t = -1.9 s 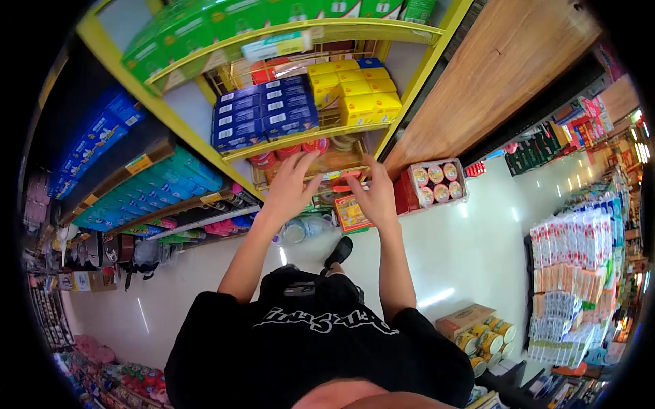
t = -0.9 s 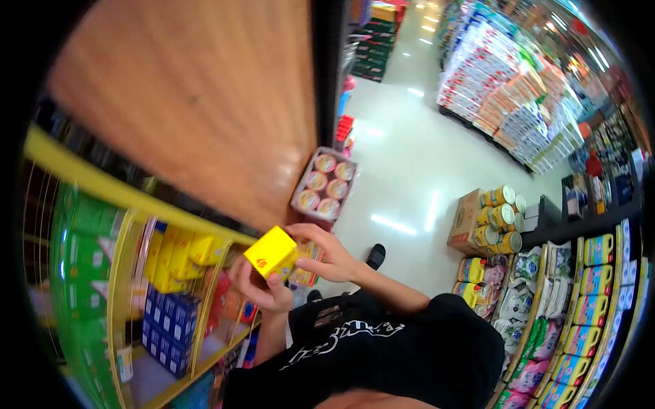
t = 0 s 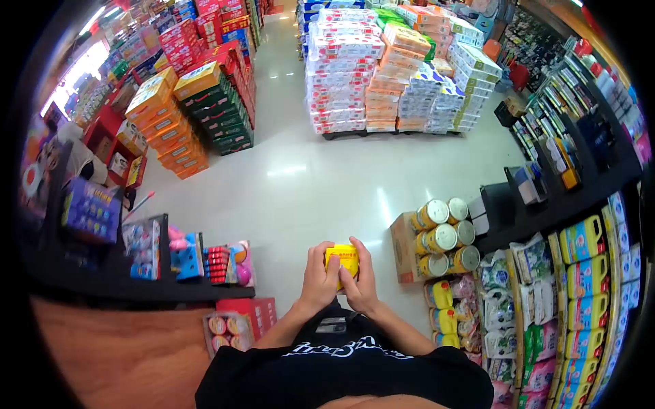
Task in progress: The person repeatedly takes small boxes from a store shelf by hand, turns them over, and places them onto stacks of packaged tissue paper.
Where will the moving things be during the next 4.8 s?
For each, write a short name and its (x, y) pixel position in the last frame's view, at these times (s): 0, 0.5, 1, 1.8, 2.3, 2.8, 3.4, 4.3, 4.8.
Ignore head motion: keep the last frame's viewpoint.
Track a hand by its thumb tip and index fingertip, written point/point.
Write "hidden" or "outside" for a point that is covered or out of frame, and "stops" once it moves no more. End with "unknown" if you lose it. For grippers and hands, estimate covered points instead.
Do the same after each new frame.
small yellow box: (342, 260) (341, 102) (351, 63) (373, 31) (376, 25) (377, 25) (377, 28) hidden hidden
left hand: (335, 257)/(331, 244) (338, 110)/(337, 107) (346, 72)/(341, 72) (372, 34)/(367, 34) (374, 30)/(369, 30) (372, 31)/(366, 32) (376, 28)/(370, 30) (376, 141)/(373, 148) (381, 243)/(378, 250)
right hand: (343, 270)/(355, 241) (343, 117)/(353, 102) (352, 67)/(354, 67) (380, 40)/(384, 37) (420, 35)/(424, 38) (417, 37)/(412, 42) (416, 34)/(419, 34) (386, 107)/(373, 122) (337, 195)/(312, 218)

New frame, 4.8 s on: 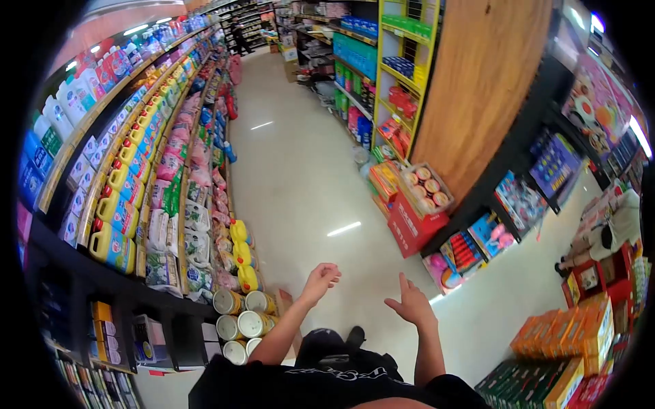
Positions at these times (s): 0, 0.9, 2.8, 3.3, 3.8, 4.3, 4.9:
small yellow box: hidden hidden (375, 64) (338, 126) (374, 284) outside outside
left hand: (335, 270)/(336, 267) (342, 120)/(339, 117) (381, 86)/(380, 77) (333, 132)/(347, 132) (371, 266)/(396, 293) outside outside
right hand: (387, 301)/(403, 273) (378, 105)/(390, 97) (366, 64)/(370, 56) (332, 121)/(324, 120) (361, 266)/(351, 287) outside outside

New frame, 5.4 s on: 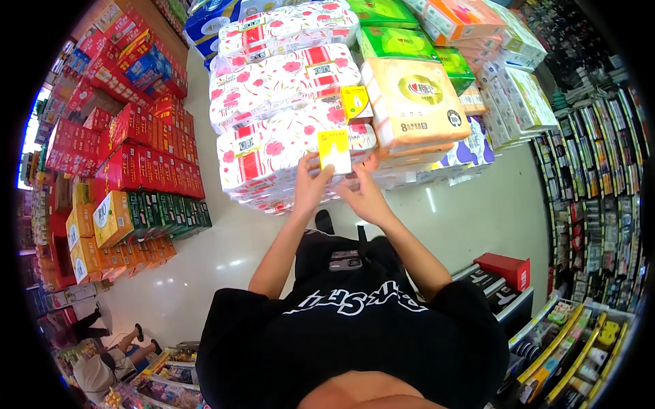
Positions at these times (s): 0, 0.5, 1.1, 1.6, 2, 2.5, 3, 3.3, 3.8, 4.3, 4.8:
small yellow box: (335, 151) (332, 106) stops
left hand: (330, 167)/(316, 156) (331, 113)/(320, 113) (328, 171)/(323, 167) (324, 342)/(318, 337) (339, 406)/(334, 408) outside outside outside outside outside outside
right hand: (339, 191)/(349, 167) (340, 142)/(347, 124) (349, 166)/(349, 137) (318, 355)/(300, 341) outside outside outside outside outside outside outside

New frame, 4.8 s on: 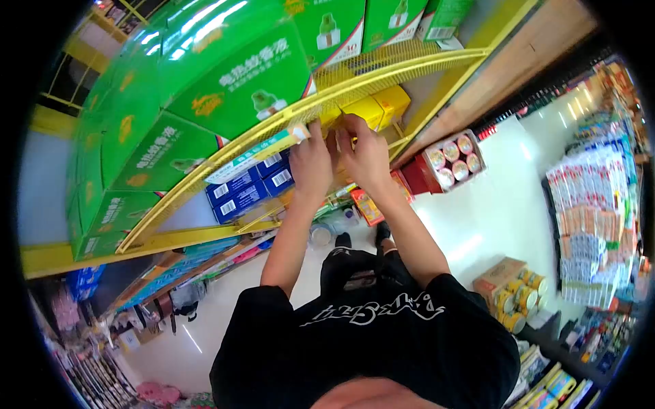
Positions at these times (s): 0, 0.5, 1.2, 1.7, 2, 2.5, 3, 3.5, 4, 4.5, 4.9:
small yellow box: (330, 121) (324, 117) (550, 212) (586, 236) (591, 211) (609, 210) (619, 216) (617, 203) (621, 189) (623, 184) (623, 184)
left hand: (327, 139)/(315, 118) (328, 133)/(311, 122) (546, 225)/(549, 212) (579, 242)/(587, 224) (587, 212)/(591, 200) (606, 210)/(610, 202) (617, 215)/(619, 209) (615, 201)/(616, 197) (619, 187)/(617, 182) (620, 194)/(622, 192) (617, 197)/(619, 191)
right hand: (343, 132)/(347, 120) (347, 149)/(355, 128) (542, 229)/(548, 212) (578, 245)/(582, 241) (588, 220)/(588, 216) (605, 218)/(604, 219) (615, 221)/(612, 220) (613, 208)/(610, 208) (618, 198)/(617, 201) stops

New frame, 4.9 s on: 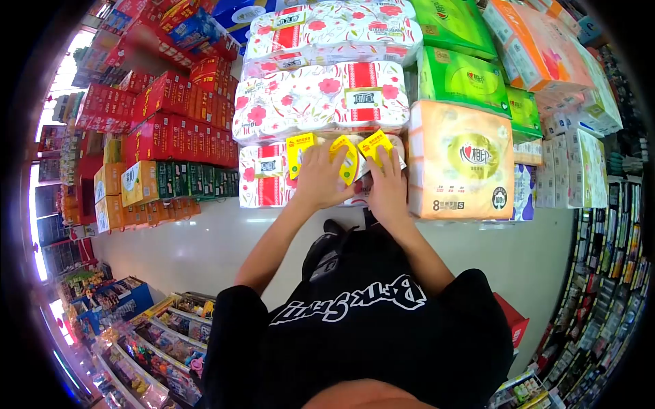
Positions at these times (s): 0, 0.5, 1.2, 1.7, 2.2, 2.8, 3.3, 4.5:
small yellow box: (380, 150) (382, 151) (389, 140) stops
small yellow box: (345, 157) (327, 147) (341, 144) (341, 144) (340, 145) (340, 151) stops
small yellow box: (300, 154) (274, 165) (286, 162) (284, 153) (298, 147) (297, 155) stops
left hand: (354, 185)/(344, 146) (346, 167)/(311, 140) (295, 184)/(291, 151) (307, 161)/(269, 149) (316, 165)/(285, 147) (278, 351)/(269, 347) (279, 387)/(279, 383) outside
right hand: (375, 184)/(370, 159) (383, 173)/(383, 156) (359, 164)/(370, 141) (362, 163)/(372, 143) (330, 199)/(337, 166) (278, 361)/(261, 352) (265, 402)/(258, 401) outside

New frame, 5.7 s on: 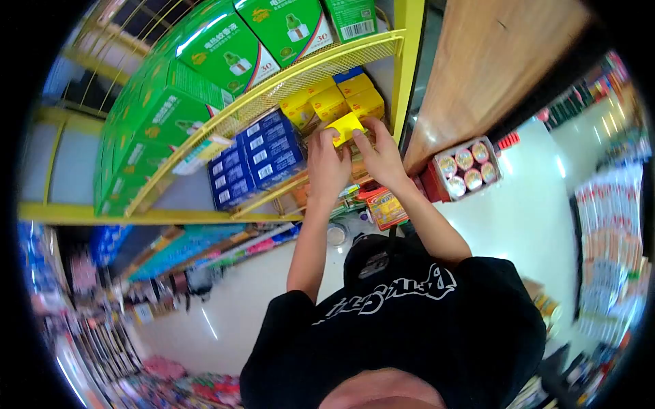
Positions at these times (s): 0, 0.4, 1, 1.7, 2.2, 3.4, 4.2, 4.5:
small yellow box: (346, 129) (434, 209) (576, 310) (617, 261) (625, 248) (641, 189) stops
left hand: (342, 150)/(332, 133) (401, 217)/(379, 205) (555, 304)/(559, 290) (610, 259)/(608, 250) (624, 246)/(623, 237) (640, 188)/(639, 181) (640, 189)/(641, 179) (634, 191)/(632, 181)
right hand: (356, 135)/(365, 120) (429, 207)/(429, 190) (568, 313)/(570, 308) (612, 267)/(608, 266) (619, 254)/(614, 254) (642, 193)/(641, 194) (642, 195)/(641, 193) (638, 187)/(636, 184)

